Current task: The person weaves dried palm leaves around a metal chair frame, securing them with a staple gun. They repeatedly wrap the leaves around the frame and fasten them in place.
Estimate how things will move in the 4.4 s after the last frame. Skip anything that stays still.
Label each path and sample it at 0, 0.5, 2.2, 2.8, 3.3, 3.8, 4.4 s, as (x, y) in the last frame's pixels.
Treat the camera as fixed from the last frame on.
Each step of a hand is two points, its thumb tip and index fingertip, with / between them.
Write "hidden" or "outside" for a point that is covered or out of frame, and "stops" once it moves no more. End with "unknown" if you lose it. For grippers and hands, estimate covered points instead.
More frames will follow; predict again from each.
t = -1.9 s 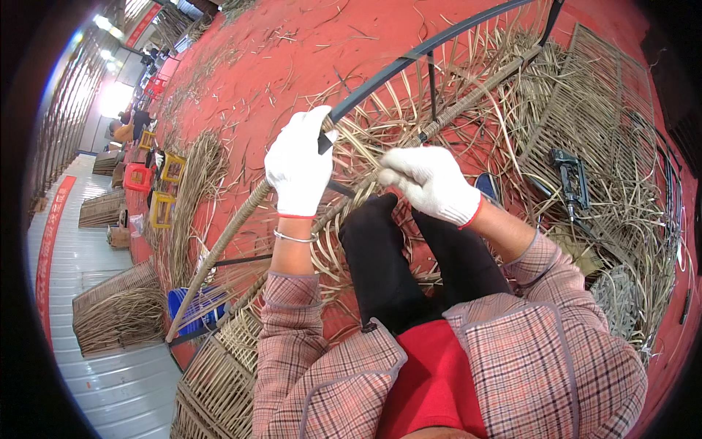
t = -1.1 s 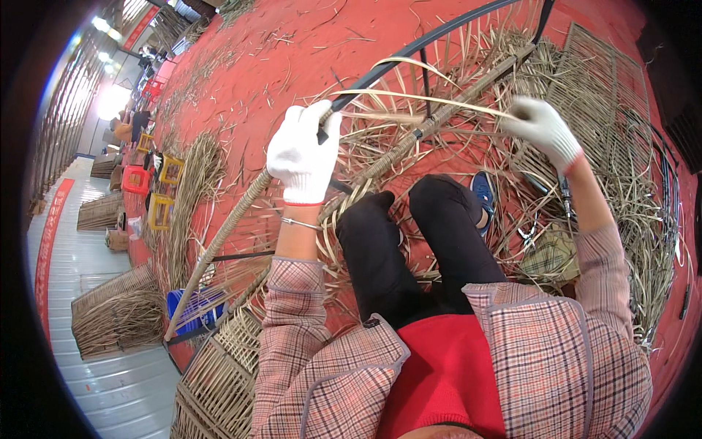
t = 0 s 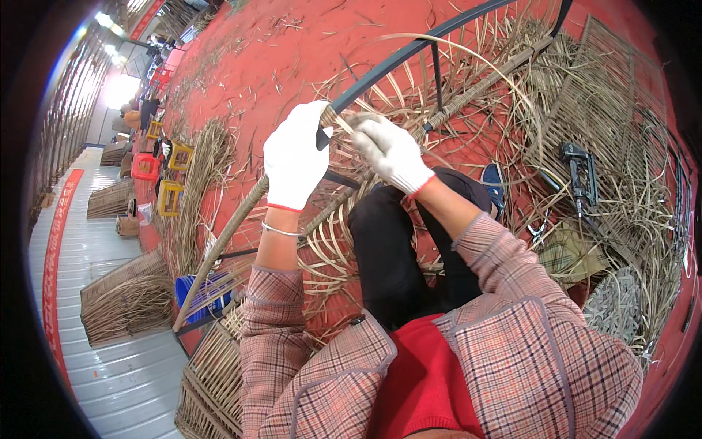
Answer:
metal chair frame with woven strips: (362, 181) (358, 184) (366, 172) (343, 163) (338, 174) stops
long dried palm leaf strips: (346, 126) (400, 132) (319, 93) (360, 120) (412, 184) (412, 181) (376, 166)
left hand: (327, 130)/(325, 107) (329, 129)/(327, 108) (345, 140)/(332, 120) (375, 181)/(366, 157) (369, 199)/(361, 203) (362, 199)/(363, 183) (365, 196)/(360, 172)
right hand: (354, 137)/(355, 132) (457, 135)/(463, 159) unknown

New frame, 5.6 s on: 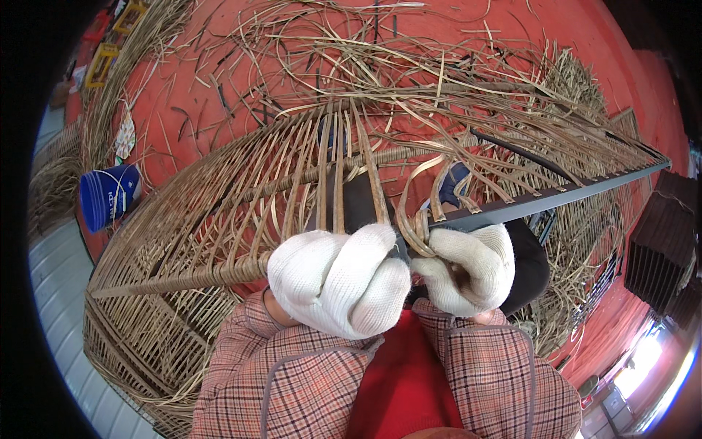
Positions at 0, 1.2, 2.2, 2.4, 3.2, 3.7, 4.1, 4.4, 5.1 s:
long dried palm leaf strips: (410, 228) (415, 212) (418, 222) (418, 221) (414, 220) (405, 224) (419, 266) (451, 242) (447, 234)
left hand: (389, 262)/(394, 261) (388, 258)/(394, 261) (382, 272)/(390, 274) (387, 265)/(398, 270) (391, 249)/(399, 258) (389, 272)/(395, 265) (380, 277)/(393, 271) (380, 277)/(392, 268) (386, 257)/(428, 233)
right hand: (399, 267)/(418, 244) (434, 189)/(406, 173) (421, 280)/(429, 258) (420, 233)/(427, 208) (423, 257)/(427, 243) (399, 269)/(417, 230) (414, 318)/(427, 301) (464, 304)/(453, 282) (461, 284)/(448, 247)

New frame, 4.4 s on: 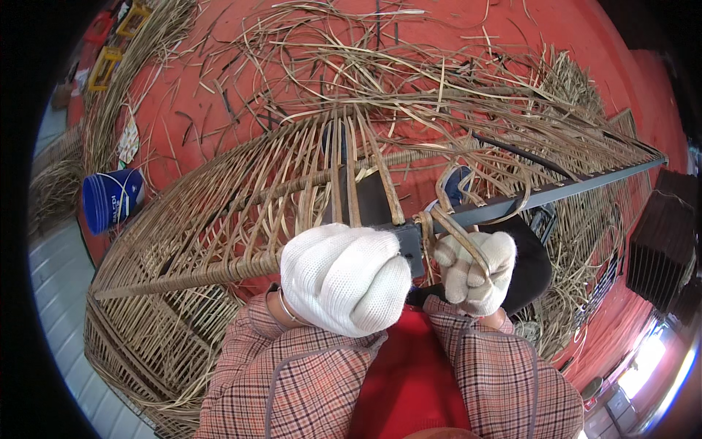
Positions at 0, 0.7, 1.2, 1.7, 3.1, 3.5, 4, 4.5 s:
long dried palm leaf strips: (458, 236) (454, 228) (456, 227) (447, 237) (411, 224) (412, 206) (409, 197) (422, 208)
left hand: (392, 270)/(405, 259) (398, 249)/(438, 225) (398, 247)/(432, 222) (405, 238)/(416, 215) (397, 255)/(423, 231) (391, 247)/(419, 221) (384, 239)/(409, 204) (392, 240)/(409, 202)
right hand: (472, 294)/(461, 275) (469, 275)/(455, 241) (477, 268)/(459, 237) (472, 271)/(448, 258) (373, 150)/(396, 140) (453, 285)/(463, 272) (401, 231)/(405, 208) (401, 227)/(417, 192)

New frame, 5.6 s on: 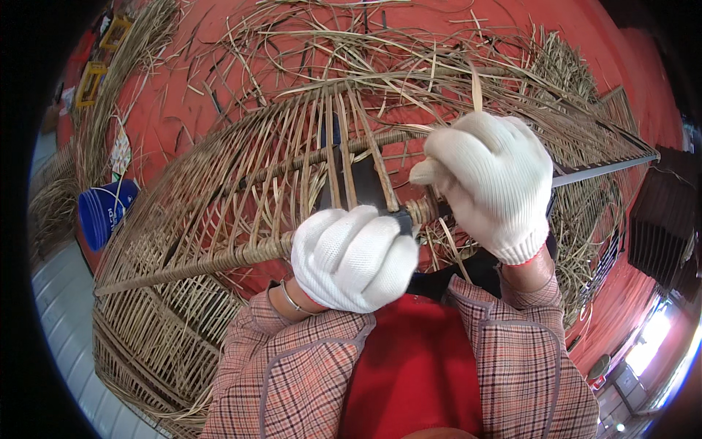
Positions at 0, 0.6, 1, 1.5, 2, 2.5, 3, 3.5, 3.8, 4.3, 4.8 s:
metal chair frame with woven strips: (351, 165) (351, 161) (355, 156) (363, 154) (367, 156) (360, 158) (343, 167) (331, 158) (341, 112) (336, 79) (333, 65)
long dried palm leaf strips: (430, 200) (424, 182) (407, 153) (427, 166) (407, 179) (404, 178) (403, 167) (395, 158) (384, 33) (348, 15) (347, 11)
left hand: (396, 242)/(410, 239) (410, 222)/(431, 201) (407, 220)/(433, 195) (403, 227)/(423, 200) (396, 243)/(413, 230) (405, 253)/(409, 273) (319, 206)/(304, 182) (307, 175)/(300, 159) (308, 142)/(305, 133) (317, 120)/(310, 103) (299, 65)/(297, 55)
right hand: (423, 176)/(443, 155) (416, 151)/(426, 132) (409, 212)/(407, 190) (396, 155)/(397, 136) (389, 153)/(382, 138) (390, 136)/(382, 123) (381, 136)/(374, 124) (374, 133)/(367, 121) (380, 75)/(378, 68) (358, 48)/(361, 47) (360, 47)/(357, 44)

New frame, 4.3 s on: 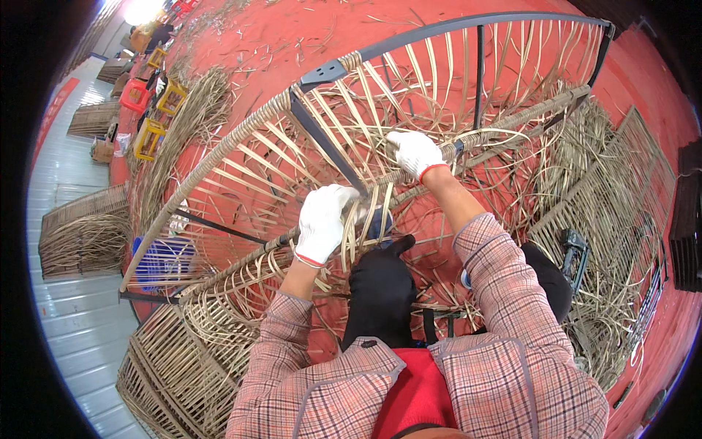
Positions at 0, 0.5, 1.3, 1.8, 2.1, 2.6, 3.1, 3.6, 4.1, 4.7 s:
metal chair frame with woven strips: (371, 176) (368, 161) (383, 158) (374, 150) (375, 148) (379, 147) (385, 148) (389, 151) (403, 158) (407, 164)
long dried palm leaf strips: (375, 115) (374, 111) (354, 93) (346, 92) (348, 91) (351, 91) (365, 105) (376, 115) (371, 121) (358, 123)
left hand: (357, 212)/(351, 198) (339, 168)/(337, 158) (383, 131)/(376, 134) (374, 124)/(367, 124) (374, 123)/(367, 123) (376, 121)/(369, 124) (383, 127)/(377, 126) (404, 153)/(396, 139) (410, 167)/(403, 148) (414, 176)/(406, 152)
right hand: (387, 145)/(389, 143) (389, 143)/(387, 140) (425, 179)/(422, 166) (394, 160)/(393, 155) (384, 158)/(382, 148) (395, 191)/(394, 176) (384, 173)/(386, 162) (398, 189)/(400, 189) (400, 196)/(396, 193) (408, 196)/(407, 195)

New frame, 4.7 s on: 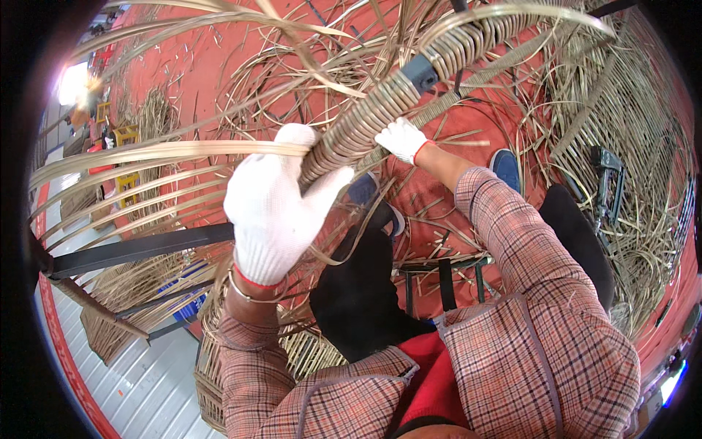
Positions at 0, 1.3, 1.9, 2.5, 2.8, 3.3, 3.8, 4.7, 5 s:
metal chair frame with woven strips: (324, 159) (392, 145) (391, 148) (391, 148) (390, 149) (395, 154) (324, 190) (318, 186) (315, 188)
long dried palm leaf strips: (219, 148) (334, 74) (320, 84) (323, 89) (320, 88) (326, 62) (329, 98) (299, 90) (302, 78)
short thin palm leaf strip: hidden hidden (429, 167) (421, 170) (424, 170) (405, 272) (392, 258) (373, 239) (375, 224)
left hand: (343, 172)/(315, 142) (414, 156)/(392, 119) (411, 159)/(391, 124) (408, 158)/(392, 122) (410, 159)/(390, 126) (421, 168)/(371, 125) (392, 180)/(376, 149) (364, 162)/(340, 147) (363, 164)/(338, 147)
right hand: (387, 143)/(387, 142) (416, 168)/(418, 166) (436, 197)/(434, 173) (423, 187)/(420, 170) (429, 193)/(423, 172) (431, 198)/(435, 200) (391, 189)/(392, 178) (353, 142)/(347, 131) (348, 128)/(349, 115)

